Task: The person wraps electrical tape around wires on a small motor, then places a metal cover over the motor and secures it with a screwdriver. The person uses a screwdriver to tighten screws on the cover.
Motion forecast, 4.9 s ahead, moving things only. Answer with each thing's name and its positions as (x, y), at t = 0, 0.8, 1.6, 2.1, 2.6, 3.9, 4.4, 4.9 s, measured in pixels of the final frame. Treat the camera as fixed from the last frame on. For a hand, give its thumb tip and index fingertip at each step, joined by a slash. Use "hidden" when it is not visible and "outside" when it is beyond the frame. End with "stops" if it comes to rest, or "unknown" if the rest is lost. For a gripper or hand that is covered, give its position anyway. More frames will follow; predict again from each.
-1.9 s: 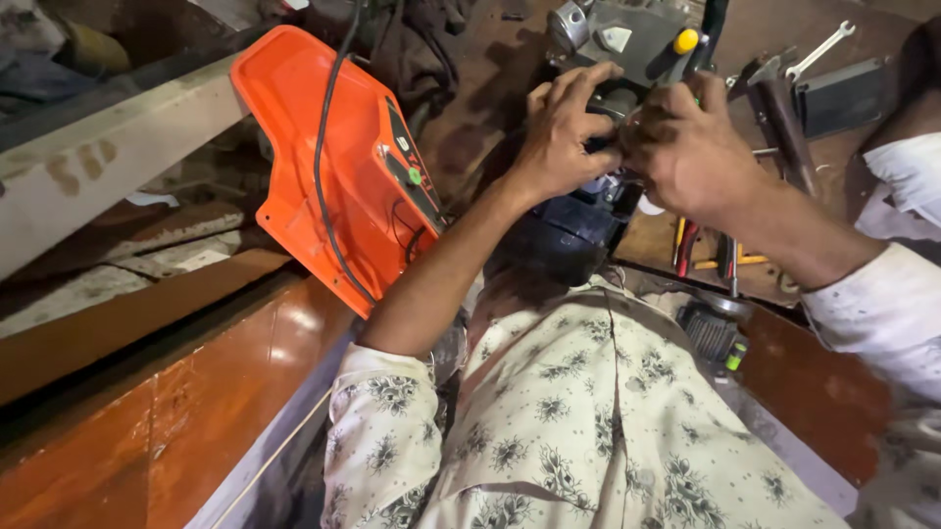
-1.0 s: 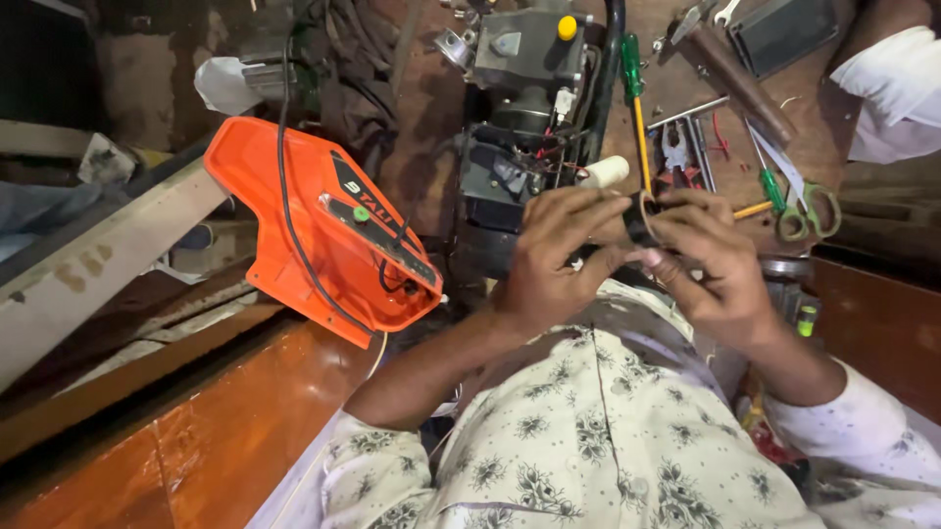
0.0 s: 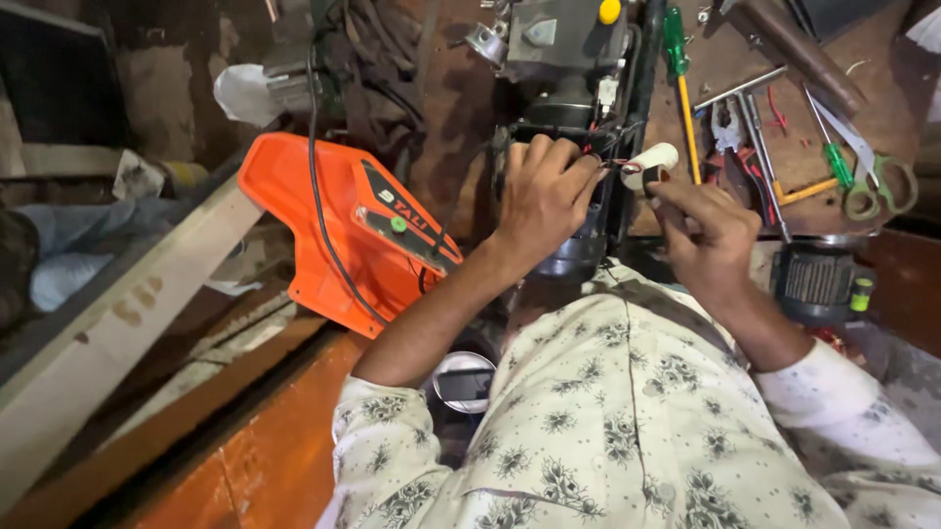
black electrical tape roll: (656, 181) (639, 171) (615, 153) (623, 64) (621, 56) (702, 149) (690, 132) (681, 41)
white cylindrical capacitor with wires: (651, 162) (651, 162) (651, 162) (651, 162) (651, 162) (666, 182) (635, 167) (630, 167)
left hand: (601, 174)/(595, 162) (569, 165)/(578, 138) (575, 159)/(576, 139) (600, 141)/(585, 127) (630, 123)/(602, 120) (619, 105)/(608, 103) (619, 105)/(607, 99) (612, 111)/(604, 102)
right hand: (658, 202)/(658, 185) (612, 171)/(629, 154) (603, 170)/(605, 139) (614, 92)/(606, 59) (626, 80)/(614, 59) (673, 189)/(677, 144) (651, 158)/(662, 132) (664, 79)/(656, 41)

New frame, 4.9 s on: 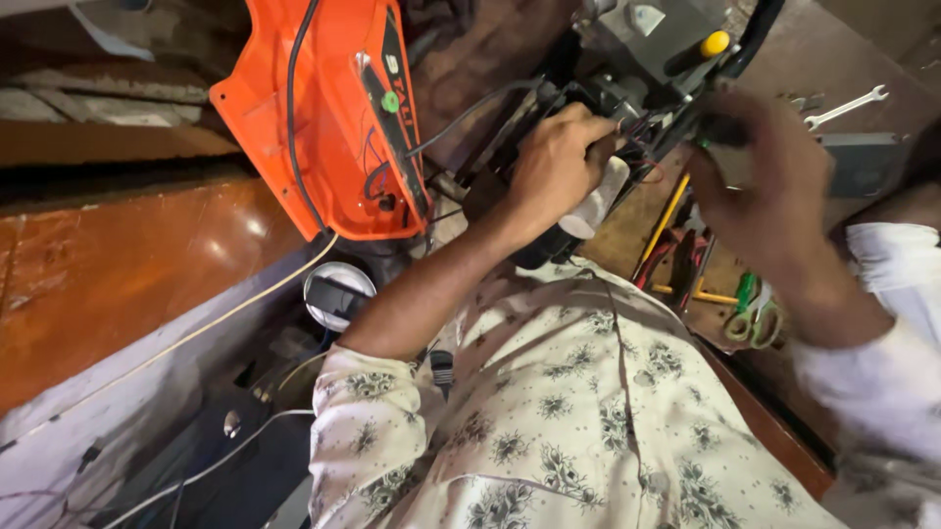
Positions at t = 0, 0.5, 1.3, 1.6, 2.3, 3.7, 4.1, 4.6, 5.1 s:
black electrical tape roll: (720, 129) (645, 120) (664, 196) (641, 238) (656, 137) (678, 179) (651, 161) (663, 169) (654, 134)
white cylindrical capacitor with wires: (594, 200) (610, 200) (631, 200) (587, 263) (539, 211) (494, 183) stops
left hand: (616, 143)/(615, 131) (625, 218)/(602, 159) (590, 263)/(583, 251) (600, 295)/(573, 235) (561, 241)/(538, 168) (617, 155)/(611, 146) (599, 169)/(612, 147) (611, 165)/(627, 154) (628, 161)/(633, 155)
right hand: (684, 150)/(706, 114) (633, 142)/(634, 96) (617, 221)/(655, 177) (609, 259)/(626, 228) (644, 186)/(646, 154) (655, 189)/(651, 179) (626, 178)/(618, 156) (654, 184)/(663, 136) (685, 186)/(692, 115)

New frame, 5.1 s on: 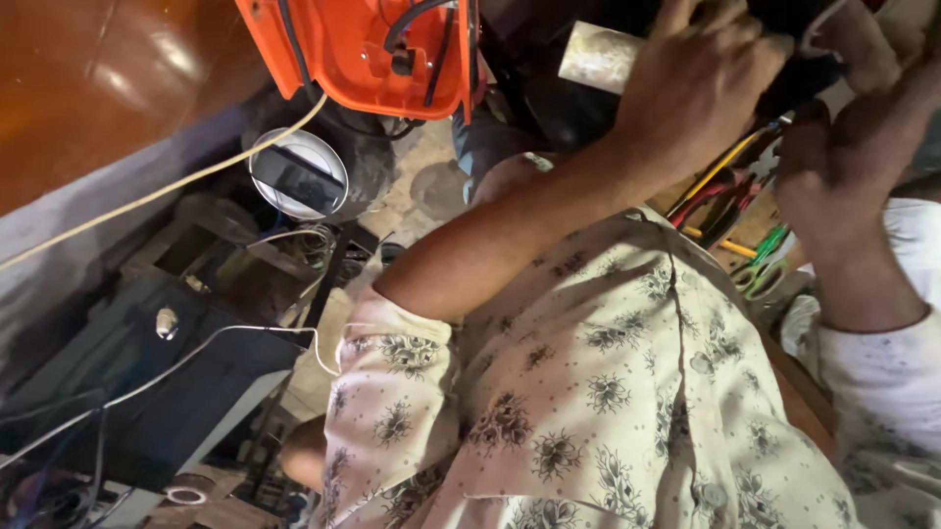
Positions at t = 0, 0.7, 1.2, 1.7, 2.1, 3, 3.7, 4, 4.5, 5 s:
black electrical tape roll: (826, 29) (821, 83) (841, 62) (833, 42) (856, 42) (829, 95) (801, 129) (846, 102) (836, 115) (847, 111)
left hand: (759, 61)/(767, 54) (775, 66)/outside (759, 82)/(801, 20) (754, 70)/(769, 69) (761, 72)/(778, 60) (744, 84)/(772, 76) (773, 86)/(794, 74) (781, 84)/(797, 84) (814, 116)/(817, 67) (810, 87)/(834, 80)
right hand: (812, 111)/(936, 11) (796, 124)/(830, 76) (809, 127)/(806, 82) (808, 105)/(878, 23) (795, 143)/outside (790, 142)/(886, 78) (773, 142)/(843, 104) (798, 117)/(917, 80) (787, 150)/(908, 107) (786, 117)/(937, 110)

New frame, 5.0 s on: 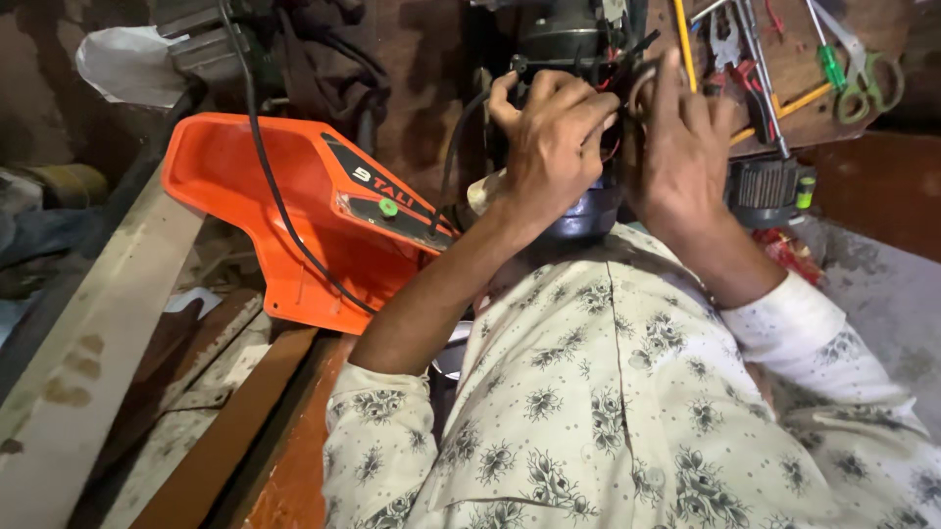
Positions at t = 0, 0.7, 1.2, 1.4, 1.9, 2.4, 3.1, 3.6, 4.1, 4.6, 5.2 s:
black electrical tape roll: (644, 96) (666, 86) (657, 125) (663, 103) (657, 142) (660, 81) (662, 86) (675, 101) (672, 98) (666, 110) (687, 153)
left hand: (605, 117)/(612, 102) (624, 113)/(627, 98) (623, 104)/(623, 97) (626, 120)/(631, 105) (623, 126)/(620, 110) (632, 134)/(630, 126) (633, 130)/(631, 122) (634, 130)/(630, 118) (624, 140)/(629, 128) (646, 140)/(652, 115) (656, 130)/(654, 114)
right hand: (625, 121)/(681, 55) (640, 125)/(681, 63) (636, 171)/(696, 89) (642, 139)/(672, 87) (659, 170)/(714, 85) (655, 144)/(710, 48) (649, 158)/(695, 46) (658, 150)/(678, 106) (664, 170)/(721, 57) (663, 167)/(665, 123) (687, 238)/(674, 198)

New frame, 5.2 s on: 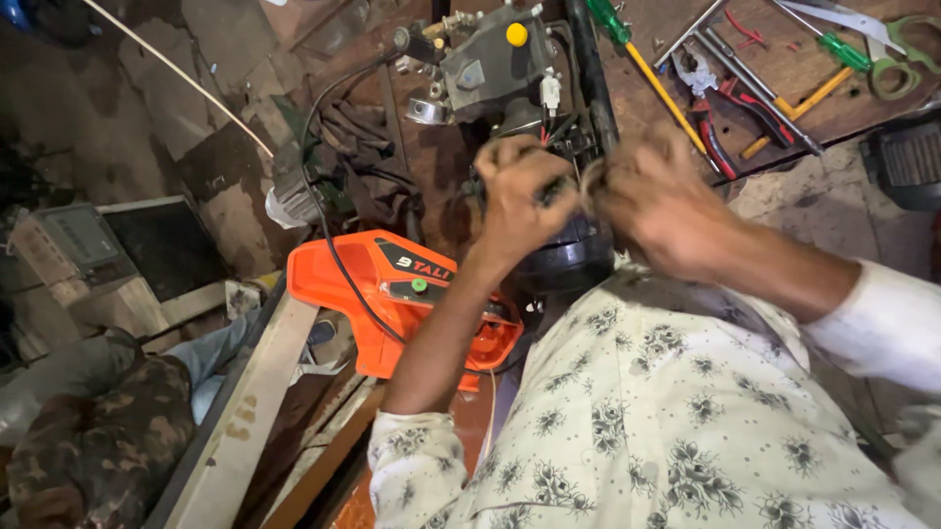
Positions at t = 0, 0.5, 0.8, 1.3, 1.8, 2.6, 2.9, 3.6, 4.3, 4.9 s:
black electrical tape roll: (598, 185) (683, 197) (688, 216) (694, 233) (693, 235) (685, 238) (680, 229) (664, 230) (553, 199) (536, 206)
left hand: (561, 176)/(555, 165) (567, 182)/(551, 169) (691, 244)/(676, 203) (695, 264)/(669, 231) (691, 266)/(668, 240) (652, 260)/(652, 239) (669, 268)/(662, 245) (649, 289)/(653, 266) (507, 180)/(494, 179) (496, 184)/(476, 172)
right hand: (623, 252)/(598, 222) (701, 234)/(692, 206) (702, 249)/(692, 218) (706, 264)/(693, 240) (703, 265)/(688, 243) (706, 266)/(682, 248) (692, 257)/(683, 234) (680, 259)/(652, 236) (547, 216)/(543, 185) (539, 214)/(518, 185)

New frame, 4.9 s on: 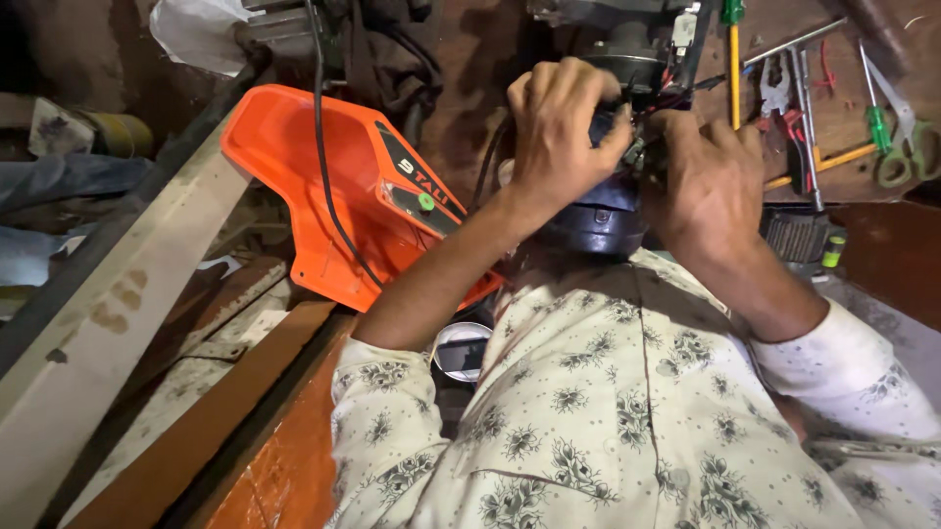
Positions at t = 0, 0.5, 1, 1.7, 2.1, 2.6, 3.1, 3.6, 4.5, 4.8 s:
black electrical tape roll: (656, 159) (685, 135) (748, 84) (751, 83) (709, 112) (707, 101) (710, 69) (692, 109) (702, 99) (693, 93)
white cylindrical capacitor with wires: (507, 172) (518, 189) (666, 196) stops
left hand: (624, 112)/(610, 85) (625, 172)/(614, 160) (662, 136)/(655, 127) (664, 124)/(666, 116) (649, 120)/(648, 113) (641, 127)/(651, 108) (644, 131)/(654, 129) (647, 128)/(656, 119) (638, 119)/(661, 109) (639, 120)/(651, 113)
right hand: (647, 170)/(653, 125) (667, 149)/(678, 115) (712, 104)/(761, 80) (716, 95)/(748, 73) (673, 133)/(675, 114) (676, 137)/(670, 107) (677, 157)/(715, 68) (700, 150)/(738, 89) (703, 151)/(684, 120) (684, 147)/(676, 95)

